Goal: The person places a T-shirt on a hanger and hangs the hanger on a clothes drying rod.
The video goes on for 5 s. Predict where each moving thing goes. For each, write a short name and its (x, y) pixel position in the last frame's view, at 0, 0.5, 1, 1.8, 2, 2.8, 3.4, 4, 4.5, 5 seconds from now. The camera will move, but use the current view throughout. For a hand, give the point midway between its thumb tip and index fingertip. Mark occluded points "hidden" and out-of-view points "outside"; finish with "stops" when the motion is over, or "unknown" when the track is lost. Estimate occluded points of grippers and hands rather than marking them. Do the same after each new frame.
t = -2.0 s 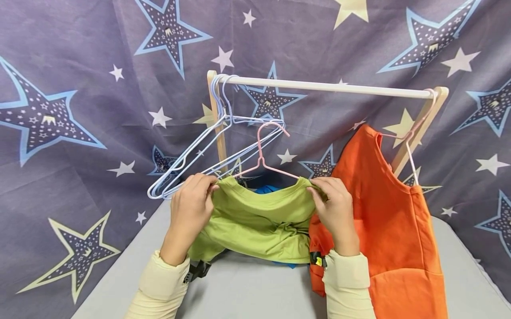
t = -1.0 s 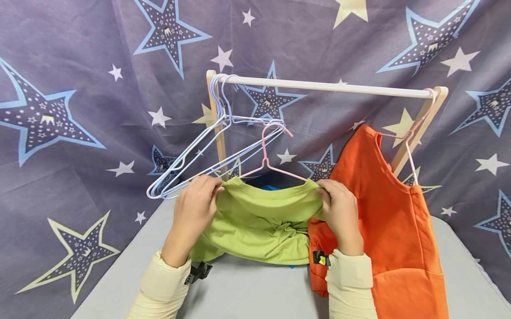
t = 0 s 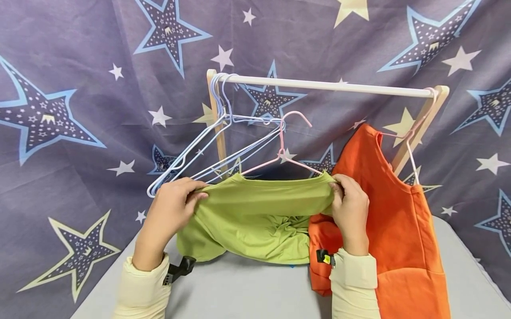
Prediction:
green T-shirt: (263, 218) (263, 218) (265, 218) (264, 218) (262, 218) (260, 218) (260, 215) (272, 214) (281, 218) (300, 236)
pink hanger: (282, 158) (280, 157) (285, 158) (287, 158) (286, 158) (289, 158) (293, 153) (304, 141) (326, 126) (348, 112)
left hand: (203, 191) (202, 191) (206, 188) (211, 187) (210, 186) (212, 187) (215, 187) (191, 172) (182, 167) (181, 166)
right hand: (324, 179) (321, 180) (322, 178) (290, 171) (278, 168) (272, 158) (275, 154) (288, 145) (310, 131) (333, 117)

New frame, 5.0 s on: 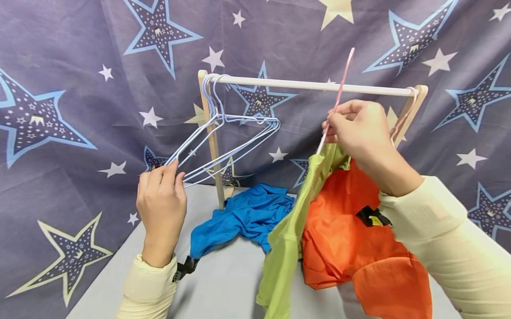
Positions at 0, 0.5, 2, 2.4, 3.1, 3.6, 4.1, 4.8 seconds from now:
green T-shirt: (291, 230) (318, 227) (360, 223) stops
pink hanger: (335, 111) (356, 108) (382, 123) (384, 127) (384, 131) stops
light blue hanger: (222, 122) (225, 122) (245, 126) (248, 125) (267, 116) (272, 129) (273, 144) (261, 148)
left hand: (173, 166) (170, 169) (206, 179) (211, 181) (221, 172) (225, 185) (224, 191) (212, 194)
right hand: (321, 116) (344, 112) (370, 131) (373, 137) (377, 141) (373, 132) (340, 141) (299, 179)

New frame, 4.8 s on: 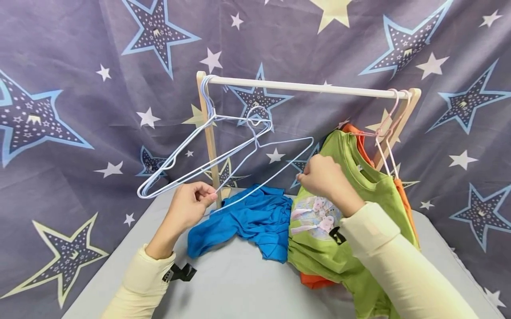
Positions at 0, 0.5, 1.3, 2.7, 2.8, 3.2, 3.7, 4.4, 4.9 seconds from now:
light blue hanger: (259, 149) (249, 153) stops
blue T-shirt: (249, 222) (249, 222) (238, 222) (243, 229) (242, 229) (244, 230) (248, 228) (254, 228) (251, 230)
left hand: (210, 195) (201, 198) (200, 201) (199, 198) (200, 198) (199, 199) (199, 198) stops
right hand: (297, 180) (259, 207) (236, 214) (247, 213) (243, 211) (242, 212) (258, 202) (284, 202) (252, 212)

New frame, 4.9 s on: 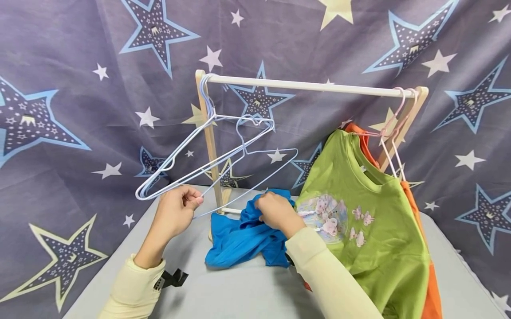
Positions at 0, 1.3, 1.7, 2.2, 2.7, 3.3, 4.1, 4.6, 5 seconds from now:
light blue hanger: (247, 155) (248, 157) (249, 158) (249, 158) (251, 162) (252, 163) (256, 163) (252, 161) (251, 161)
blue T-shirt: (252, 233) (258, 231) (262, 229) (270, 222) (275, 217) stops
right hand: (253, 213) (276, 191) (284, 183) (299, 170) (305, 164) (306, 161) (293, 158) (290, 159) (287, 162)

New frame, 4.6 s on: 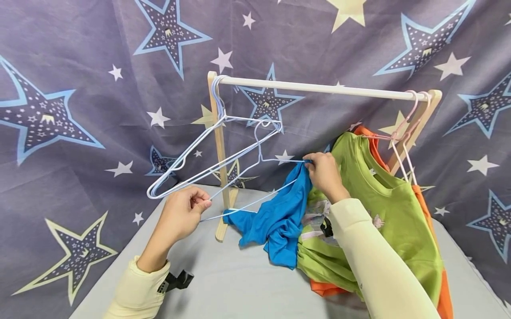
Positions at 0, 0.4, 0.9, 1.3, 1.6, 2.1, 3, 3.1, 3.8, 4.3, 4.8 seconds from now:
right hand: (298, 160) (295, 164) (288, 166) (287, 168) (286, 169) (279, 169) (297, 167) (296, 166) (295, 160) (293, 149) (290, 150)

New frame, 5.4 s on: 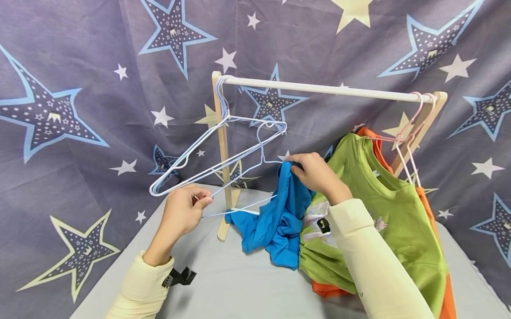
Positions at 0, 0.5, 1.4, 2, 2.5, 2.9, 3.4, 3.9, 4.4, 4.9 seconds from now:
light blue hanger: (263, 163) (271, 167) (281, 161) (285, 161) (286, 160) (288, 157) (297, 157) (300, 159) (304, 161) (305, 163)
blue T-shirt: (279, 217) (277, 220) (278, 218) (281, 216) (280, 215) (280, 211) (275, 208) (268, 208) (267, 210) (270, 212)
left hand: (206, 197) (214, 199) (232, 199) (258, 207) (264, 213) (253, 211) (244, 202) (227, 190) (221, 184) (227, 201)
right hand: (281, 163) (275, 165) (281, 161) (284, 160) (286, 160) (290, 158) (296, 159) (296, 162) (300, 164) (303, 164)

